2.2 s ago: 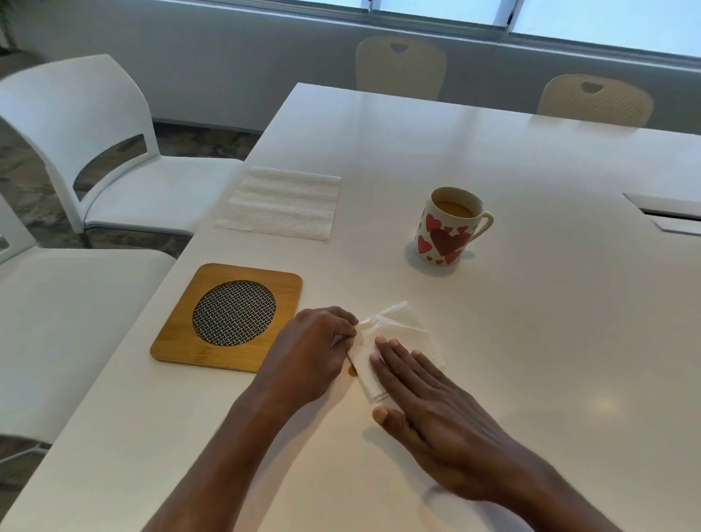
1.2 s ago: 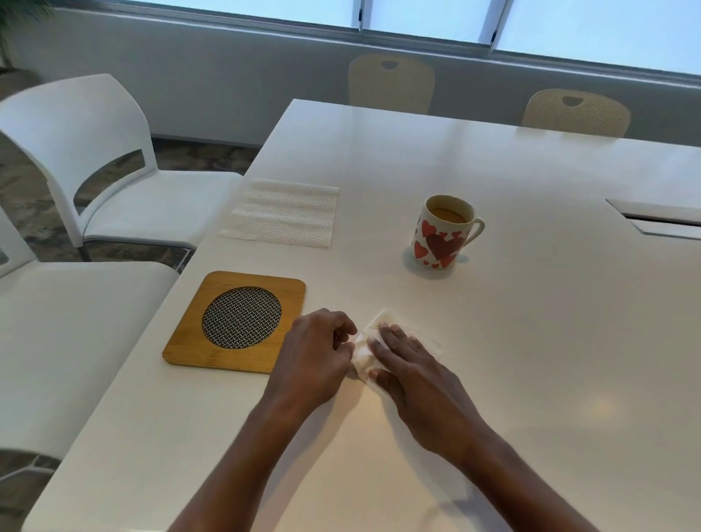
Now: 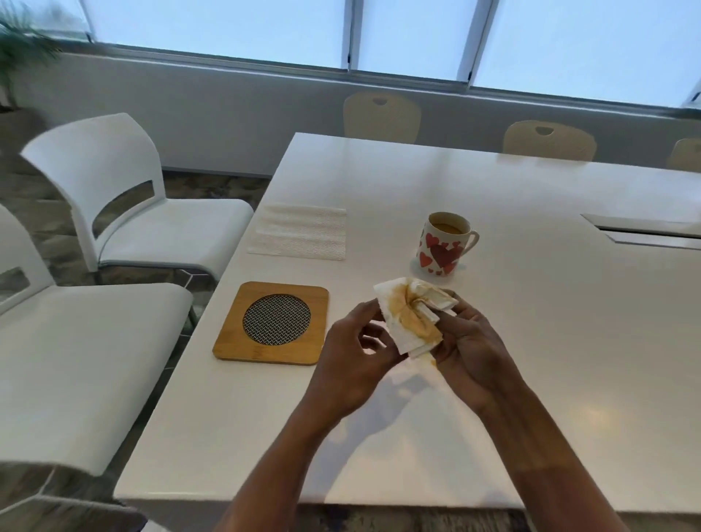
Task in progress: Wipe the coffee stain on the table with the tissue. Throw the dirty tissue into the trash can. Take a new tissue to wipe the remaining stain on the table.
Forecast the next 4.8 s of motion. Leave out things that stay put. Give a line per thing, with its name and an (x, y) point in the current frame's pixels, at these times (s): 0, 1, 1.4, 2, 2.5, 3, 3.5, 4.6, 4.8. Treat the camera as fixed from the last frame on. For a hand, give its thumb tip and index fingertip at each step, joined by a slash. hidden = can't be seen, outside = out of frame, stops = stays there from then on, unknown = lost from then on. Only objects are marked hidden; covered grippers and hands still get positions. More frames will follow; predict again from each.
white paper tissue: (412, 314) (369, 335) (293, 365) outside outside hidden hidden hidden hidden
white paper tissue: (299, 231) (299, 231) (299, 231) (299, 231) (299, 231) (299, 231) (299, 231) (303, 217) (328, 204)
left hand: (414, 341)/(407, 305) (371, 335)/(362, 352) (287, 377)/(287, 335) outside outside outside/(52, 522) (129, 389)/(132, 363) (328, 277)/(330, 260) (305, 226)/(303, 231)
right hand: (429, 305)/(412, 289) (392, 343)/(373, 321) (302, 368)/(295, 375) outside outside (216, 356)/(194, 347) (329, 253)/(328, 249) (327, 209)/(328, 211) (366, 184)/(356, 189)

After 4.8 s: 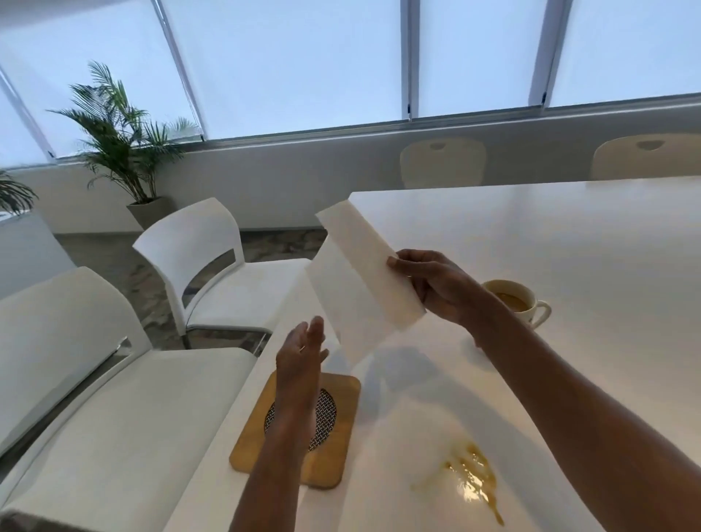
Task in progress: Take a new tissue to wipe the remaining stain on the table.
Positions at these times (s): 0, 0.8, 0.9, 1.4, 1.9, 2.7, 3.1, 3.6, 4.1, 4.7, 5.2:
white paper tissue: (361, 280) (404, 339) (404, 344) (397, 329) (394, 333) (450, 391) (477, 389) (505, 393) (481, 412) (502, 485) (435, 458)
left hand: (320, 319)/(324, 320) (383, 337)/(395, 332) (379, 341)/(394, 337) (387, 351)/(415, 344) (396, 362)/(413, 355) (420, 402)/(430, 395) (429, 387)/(448, 389) (440, 398)/(450, 377) (416, 396)/(416, 367) stops
right hand: (389, 265)/(381, 269) (427, 361)/(446, 318) (453, 346)/(449, 350) (396, 376)/(415, 357) (405, 386)/(391, 369) (512, 354)/(474, 352) (499, 395)/(490, 373) (533, 389)/(511, 364) (459, 463)/(454, 416) outside/(466, 495) outside/(393, 464)

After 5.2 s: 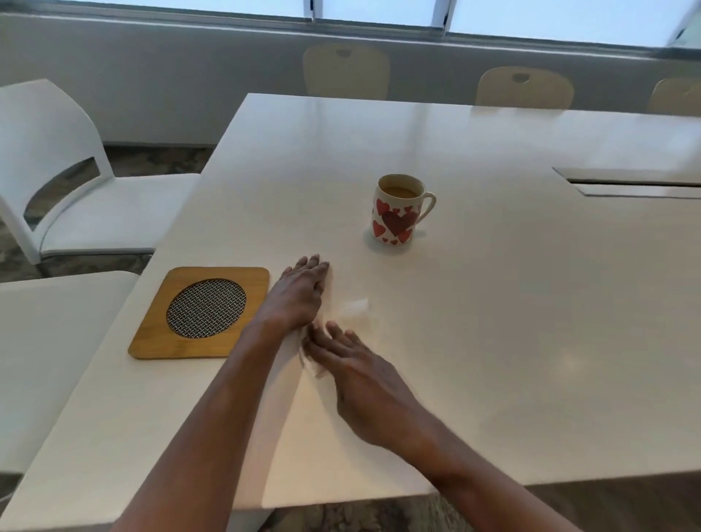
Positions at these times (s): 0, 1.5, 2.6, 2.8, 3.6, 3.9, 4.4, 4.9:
white paper tissue: (340, 327) (361, 346) (433, 288) (361, 284) (372, 331) (327, 342) (190, 350) outside
left hand: (319, 278)/(325, 255) (318, 287)/(322, 265) (313, 266)/(321, 288) (308, 254)/(319, 271) (314, 287)/(347, 308) (310, 341)/(298, 338) (191, 357)/(181, 351) outside
right hand: (345, 371)/(303, 327) (382, 380)/(347, 371) (452, 318)/(418, 301) (375, 312)/(345, 299) (395, 324)/(374, 300) (345, 324)/(335, 312) (214, 341)/(186, 343) outside

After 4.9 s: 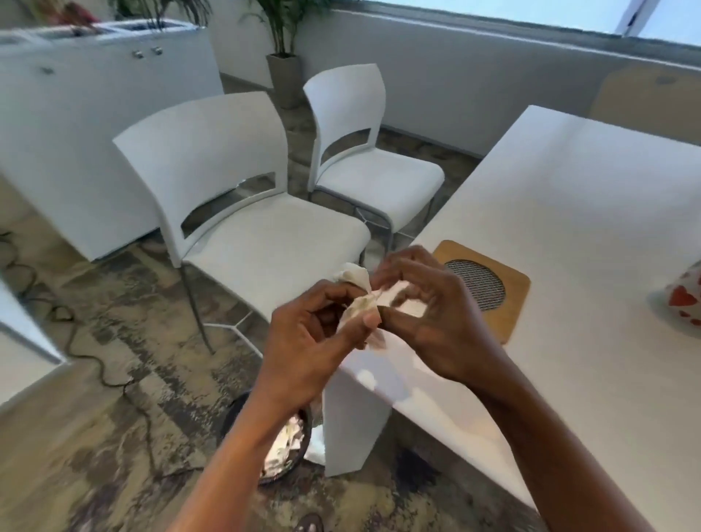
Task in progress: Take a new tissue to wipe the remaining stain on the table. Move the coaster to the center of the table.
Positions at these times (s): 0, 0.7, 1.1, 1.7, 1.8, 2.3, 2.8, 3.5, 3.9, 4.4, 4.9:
white paper tissue: (361, 304) (226, 312) (211, 317) (202, 341) (206, 343) (221, 368) (239, 411) hidden hidden hidden hidden
left hand: (376, 313)/(369, 296) (232, 324)/(227, 294) (211, 333)/(198, 288) (204, 342)/(201, 336) (204, 343)/(206, 336) (222, 378)/(218, 379) (244, 418)/(236, 411) (258, 357)/(260, 340) (372, 230)/(365, 217) (646, 326)/(641, 283) (663, 344)/(647, 299)
right hand: (362, 307)/(366, 290) (220, 307)/(214, 299) (210, 313)/(224, 304) (207, 339)/(206, 338) (210, 339)/(213, 338) (222, 357)/(225, 365) (230, 325)/(232, 328) (346, 286)/(336, 282) (524, 283)/(522, 263) outside outside

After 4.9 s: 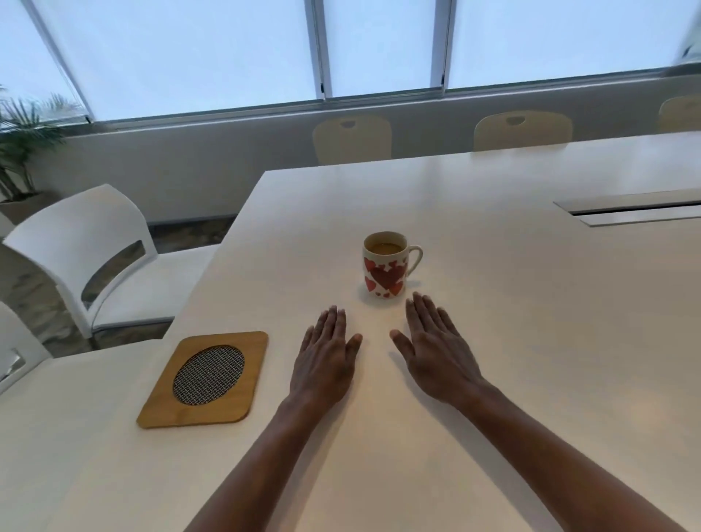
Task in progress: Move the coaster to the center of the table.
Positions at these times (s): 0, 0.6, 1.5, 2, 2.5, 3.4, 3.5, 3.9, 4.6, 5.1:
square wooden coaster with mesh center: (208, 375) (208, 375) (237, 373) (283, 378) (354, 374) (361, 373) (361, 373) (362, 373) (364, 374) (363, 378)
left hand: (357, 333)/(339, 303) (353, 335)/(341, 309) (207, 376)/(191, 370) (258, 369)/(245, 373) (321, 364)/(314, 376) (319, 367)/(318, 364) (318, 368)/(314, 361) (317, 369)/(313, 358) (316, 370)/(314, 361) (367, 299)/(344, 276)
right hand: (395, 328)/(411, 293) (431, 290)/(438, 277) (369, 333)/(368, 339) (329, 361)/(332, 376) (394, 358)/(402, 364) (408, 365)/(405, 367) (408, 366)/(404, 365) (405, 366)/(403, 357) (408, 366)/(403, 362) (425, 262)/(436, 245)

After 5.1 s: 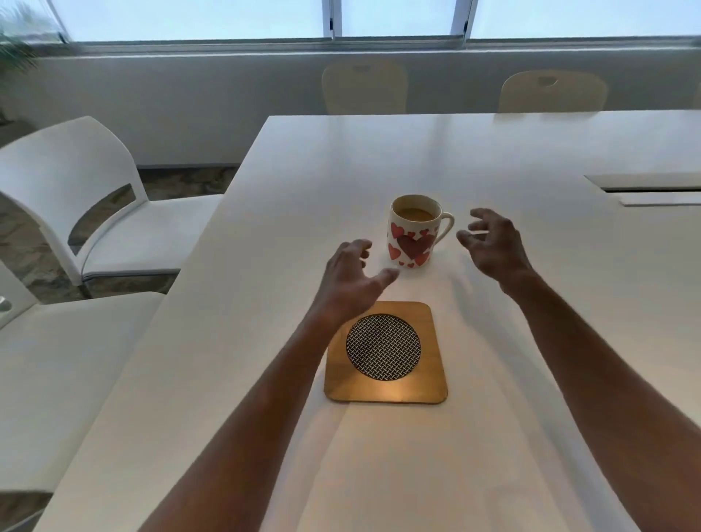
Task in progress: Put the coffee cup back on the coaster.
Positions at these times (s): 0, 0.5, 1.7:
white coffee mug with red hearts: (413, 233) (414, 231) (389, 320)
left hand: (398, 269)/(370, 241) (427, 246)/(398, 212) (397, 344)/(381, 276)
right hand: (458, 233)/(470, 214) (451, 228)/(442, 225) (436, 317)/(425, 305)

